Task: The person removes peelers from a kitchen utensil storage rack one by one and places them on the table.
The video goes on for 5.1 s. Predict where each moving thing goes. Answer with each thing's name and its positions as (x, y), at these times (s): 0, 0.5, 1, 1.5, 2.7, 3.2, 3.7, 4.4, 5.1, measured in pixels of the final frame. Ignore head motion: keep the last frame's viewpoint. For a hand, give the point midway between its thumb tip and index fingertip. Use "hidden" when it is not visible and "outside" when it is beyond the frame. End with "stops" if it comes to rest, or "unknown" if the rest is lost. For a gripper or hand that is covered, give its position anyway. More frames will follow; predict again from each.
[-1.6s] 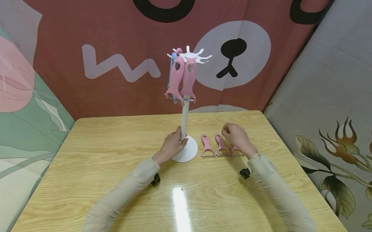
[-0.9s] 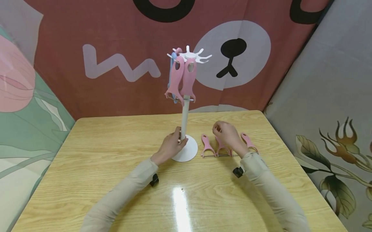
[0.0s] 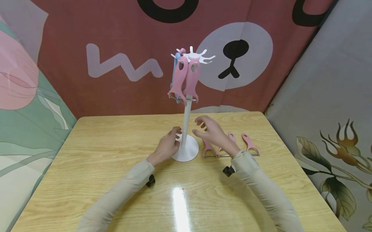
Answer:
left hand: (181, 135) (177, 133) (173, 128) (169, 124) (163, 92) (168, 84) (173, 81) (178, 83) (180, 85)
right hand: (196, 126) (185, 123) (181, 125) (180, 126) (181, 126) (180, 127) (180, 129) (181, 134) (181, 134)

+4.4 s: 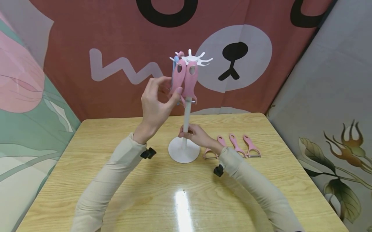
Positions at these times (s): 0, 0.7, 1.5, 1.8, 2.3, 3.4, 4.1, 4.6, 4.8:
pink peeler: (177, 83) (177, 83) (176, 80) (174, 79) (170, 80) (159, 86) (156, 94) (156, 96) (155, 97)
left hand: (177, 85) (179, 87) (178, 83) (177, 83) (173, 84) (162, 89) (158, 96) (158, 98) (157, 100)

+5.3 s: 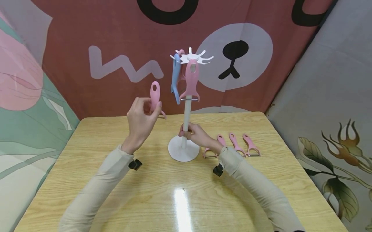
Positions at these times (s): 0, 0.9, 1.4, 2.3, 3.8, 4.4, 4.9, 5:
pink peeler: (155, 101) (154, 110) (152, 114) (151, 125) (154, 143) (155, 147) (155, 149) (156, 150)
left hand: (158, 103) (157, 112) (155, 116) (154, 126) (155, 144) (156, 147) stops

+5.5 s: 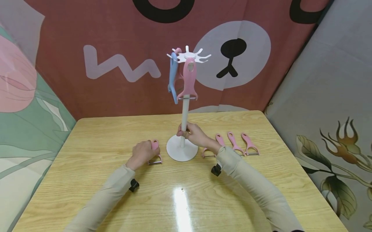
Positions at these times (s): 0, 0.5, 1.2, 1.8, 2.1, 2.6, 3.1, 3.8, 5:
left hand: (156, 151) (155, 151) (154, 149) (154, 146) (155, 143) (156, 142) (156, 140) (156, 138) (157, 134)

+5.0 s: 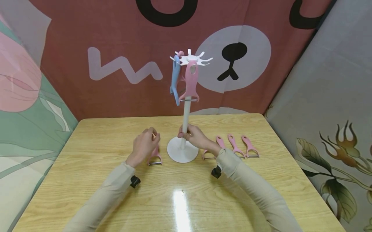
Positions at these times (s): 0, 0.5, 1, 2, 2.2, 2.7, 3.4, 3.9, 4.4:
left hand: (159, 136) (160, 133) (160, 129) (162, 124) (162, 123) (162, 122) (163, 120) (163, 119) (165, 114)

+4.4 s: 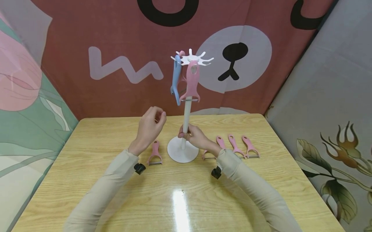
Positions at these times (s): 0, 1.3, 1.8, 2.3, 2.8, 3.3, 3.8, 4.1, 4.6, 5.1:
left hand: (166, 114) (167, 98) (168, 89) (173, 85) (178, 85) (177, 86) (175, 83) stops

